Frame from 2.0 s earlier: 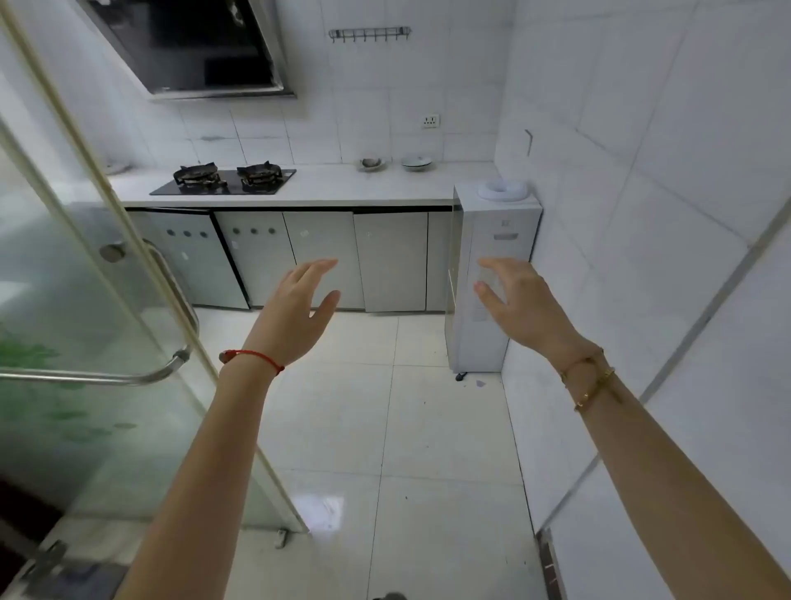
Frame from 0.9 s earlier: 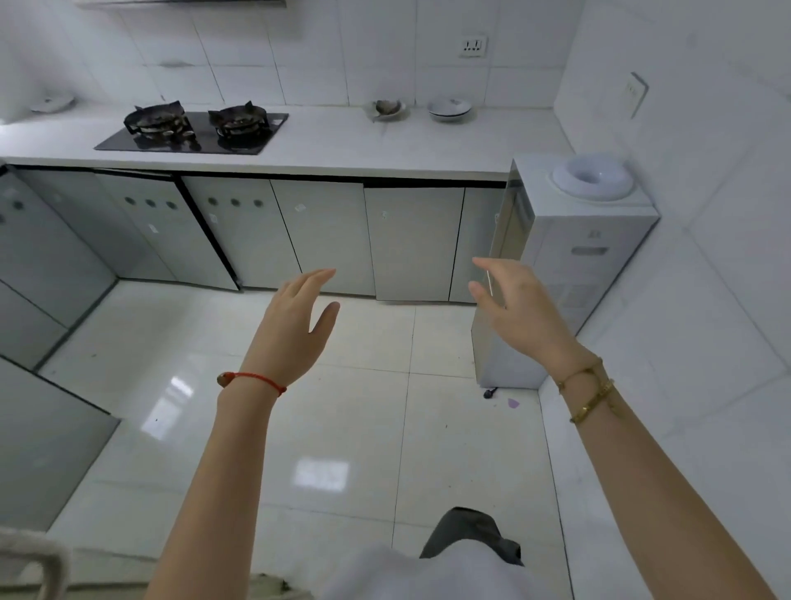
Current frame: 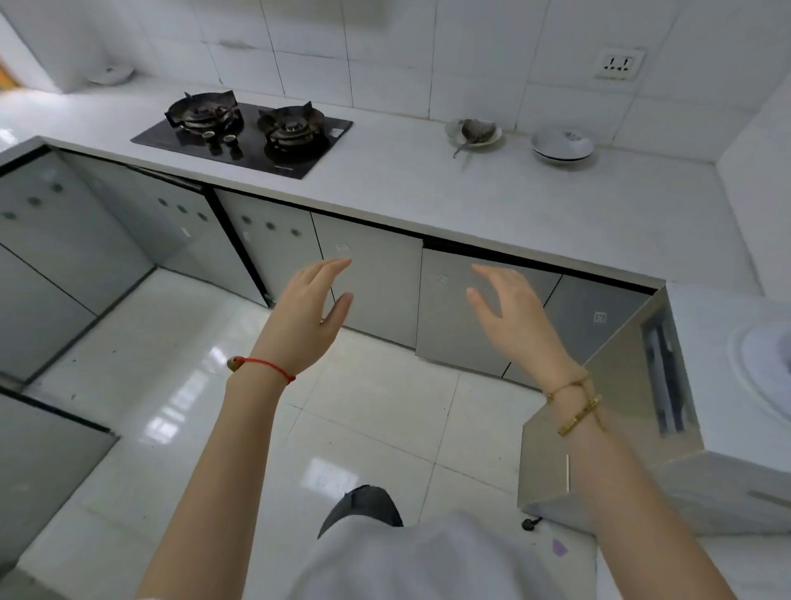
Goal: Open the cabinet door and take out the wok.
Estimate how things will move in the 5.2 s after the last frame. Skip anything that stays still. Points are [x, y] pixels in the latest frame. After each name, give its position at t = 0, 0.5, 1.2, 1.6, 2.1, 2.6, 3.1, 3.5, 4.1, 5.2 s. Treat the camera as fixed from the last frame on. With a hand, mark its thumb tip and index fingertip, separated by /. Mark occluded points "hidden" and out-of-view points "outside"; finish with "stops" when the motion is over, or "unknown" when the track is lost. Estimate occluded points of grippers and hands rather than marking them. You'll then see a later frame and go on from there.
grey cabinet door with black frame: [472, 312] [472, 312] [472, 312] [472, 312] [472, 312] [472, 312] [472, 312] [472, 312] [482, 306] [487, 337]
left hand: [349, 293]/[348, 259] [351, 188]/[354, 167] [372, 147]/[383, 135] [378, 159]/[390, 148] [375, 163]/[388, 152] [368, 194]/[381, 184] [390, 259]/[400, 247] [404, 283]/[413, 269] [418, 287]/[423, 278] [426, 341]/[429, 334]
right hand: [472, 289]/[475, 266] [424, 194]/[430, 183] [422, 163]/[432, 159] [430, 174]/[442, 171] [425, 177]/[438, 175] [416, 208]/[427, 204] [423, 260]/[433, 254] [422, 269]/[431, 261] [432, 245]/[430, 253] [430, 296]/[432, 314]

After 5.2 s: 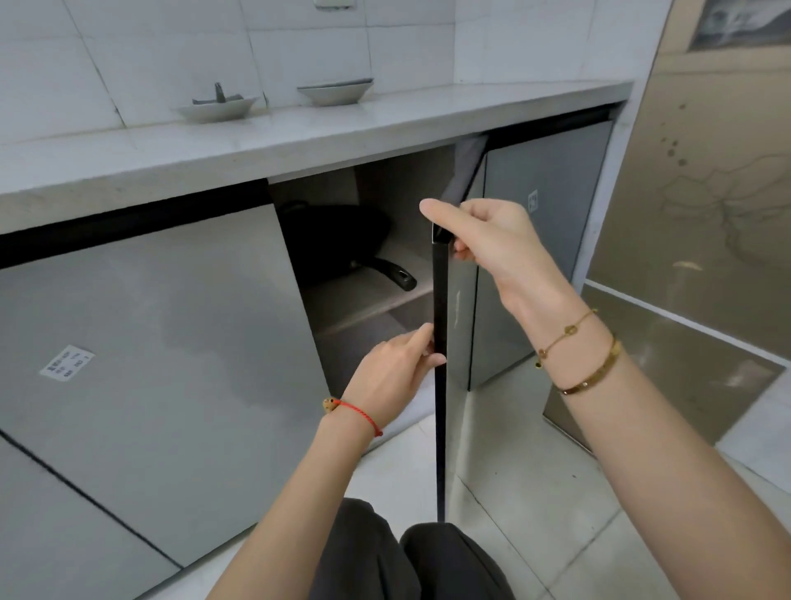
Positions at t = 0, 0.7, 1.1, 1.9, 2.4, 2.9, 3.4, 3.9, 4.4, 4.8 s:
grey cabinet door with black frame: [460, 322] [532, 316] [552, 308] [557, 299] [551, 302] [552, 311] [577, 299] stops
black wok with long handle: [331, 241] [331, 241] [331, 241] [331, 241] [331, 241] [331, 241] [331, 241] [331, 241] [331, 241] [334, 220]
left hand: [446, 352]/[431, 346] [635, 345]/[610, 330] [695, 312]/[668, 306] [716, 292]/[691, 286] [657, 302]/[640, 295] [544, 291]/[536, 278] [411, 293]/[407, 285] [382, 281]/[378, 277] [361, 263]/[366, 271] [368, 258]/[377, 263]
right hand: [423, 200]/[458, 237] [698, 184]/[694, 194] [780, 166]/[765, 168] outside/[781, 152] outside/[779, 156] [705, 151]/[698, 134] [458, 231]/[456, 220] [407, 237]/[408, 230] [373, 257]/[381, 255] [368, 271]/[374, 275]

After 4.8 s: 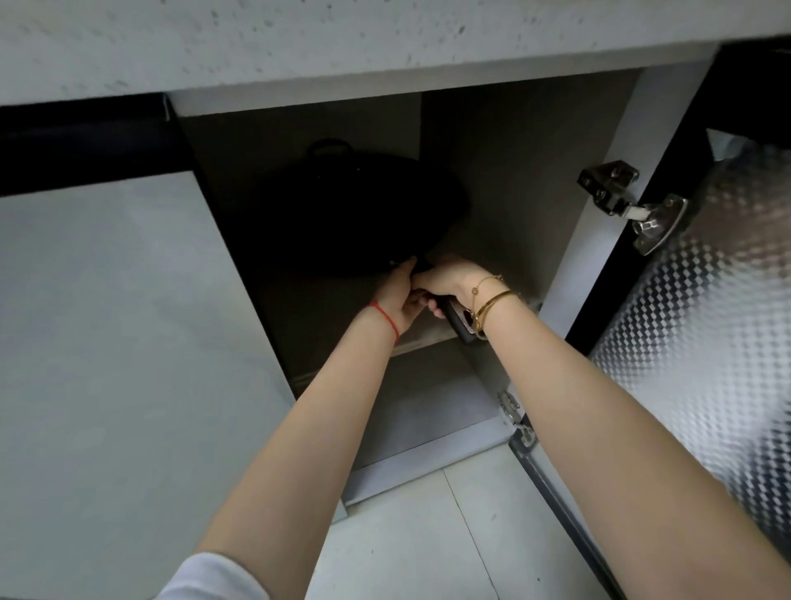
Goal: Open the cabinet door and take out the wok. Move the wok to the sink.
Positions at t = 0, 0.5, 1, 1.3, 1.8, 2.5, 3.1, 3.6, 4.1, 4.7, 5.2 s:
black wok with long handle: [356, 213] [368, 213] [409, 225] [444, 234] [753, 228] hidden hidden hidden hidden hidden hidden
left hand: [416, 261]/[428, 270] [426, 274]/[439, 278] [466, 326]/[486, 339] [502, 398]/[521, 416] outside unknown
right hand: [412, 282]/[420, 294] [420, 295]/[427, 308] [461, 352]/[465, 323] [500, 432]/[500, 425] unknown

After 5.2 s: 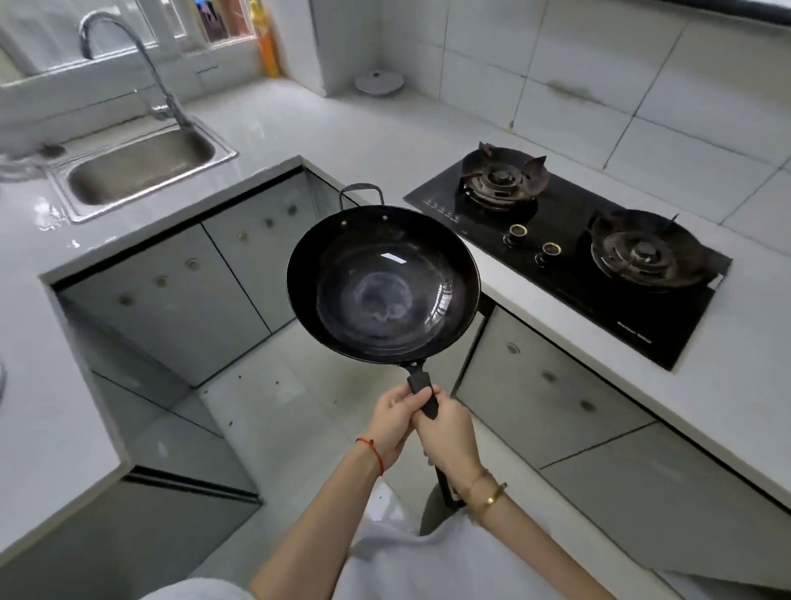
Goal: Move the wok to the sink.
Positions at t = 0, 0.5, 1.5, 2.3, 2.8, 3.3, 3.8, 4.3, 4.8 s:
black wok with long handle: [383, 285] [327, 199] [353, 100] [386, 106] [389, 116] stops
left hand: [431, 394]/[439, 391] [364, 269]/[372, 269] [336, 146]/[344, 149] [345, 143]/[351, 141] [347, 149]/[354, 148] [347, 149]/[357, 153] [346, 149]/[351, 159] [328, 131]/[336, 125] [316, 133]/[324, 125]
right hand: [416, 404]/[415, 404] [354, 276]/[355, 277] [325, 150]/[328, 150] [336, 145]/[341, 150] [340, 150]/[344, 155] [340, 153]/[343, 160] [339, 149]/[340, 160] [351, 143]/[369, 145] [349, 146]/[367, 147]

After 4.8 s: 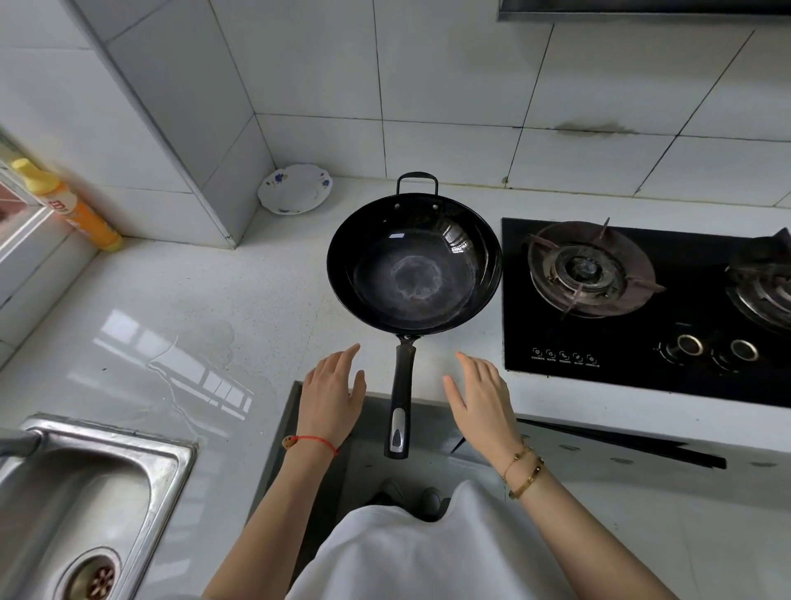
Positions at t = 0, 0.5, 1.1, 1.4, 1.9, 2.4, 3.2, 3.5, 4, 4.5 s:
black wok with long handle: [414, 265] [414, 265] [414, 265] [412, 263] [411, 263] [411, 263] [344, 268] [290, 337] [171, 494] outside
left hand: [360, 373]/[354, 346] [366, 386]/[360, 360] [379, 355]/[377, 347] [398, 345]/[406, 365] [413, 354]/[412, 375] [410, 354]/[416, 366] [389, 376]/[400, 380] [373, 436]/[385, 442] [311, 548]/[328, 536] outside
right hand: [448, 376]/[459, 353] [451, 385]/[459, 362] [409, 362]/[419, 347] [395, 364]/[414, 365] [395, 368]/[397, 375] [397, 368]/[395, 373] [378, 396]/[375, 395] [369, 460]/[363, 462] [320, 568]/[328, 593] outside

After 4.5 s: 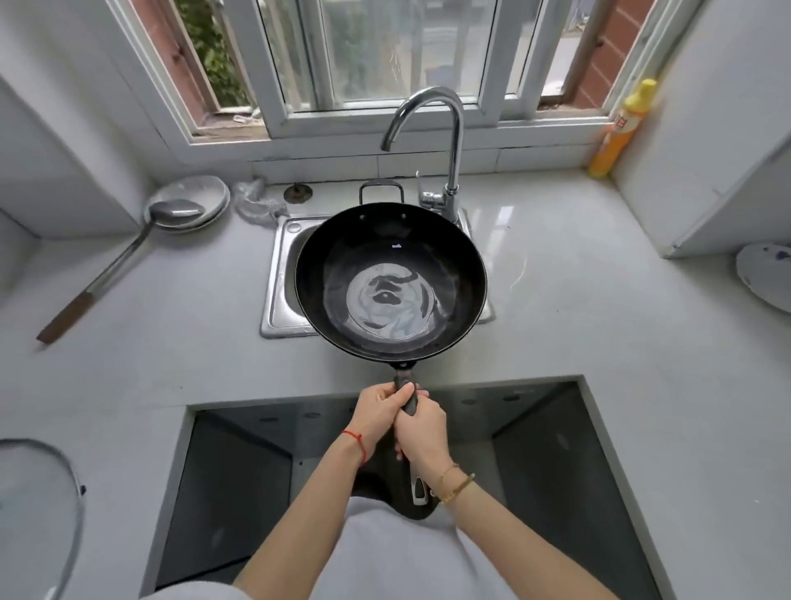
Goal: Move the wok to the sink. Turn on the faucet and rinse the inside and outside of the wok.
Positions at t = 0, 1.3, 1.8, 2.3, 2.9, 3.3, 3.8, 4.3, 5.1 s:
black wok with long handle: [391, 282] [364, 244] stops
left hand: [412, 384]/[423, 393] [379, 334]/[387, 337] [380, 335]/[388, 337] [388, 335]/[391, 343] [389, 337]/[385, 348] [387, 336]/[384, 347] [386, 335]/[383, 345] stops
right hand: [401, 401]/[391, 413] [367, 344]/[362, 351] [374, 341]/[381, 354] [423, 215]/[423, 211] [419, 191]/[420, 177] [419, 194]/[416, 179] [417, 194]/[414, 178] [415, 195]/[413, 178] [413, 251]/[410, 263]

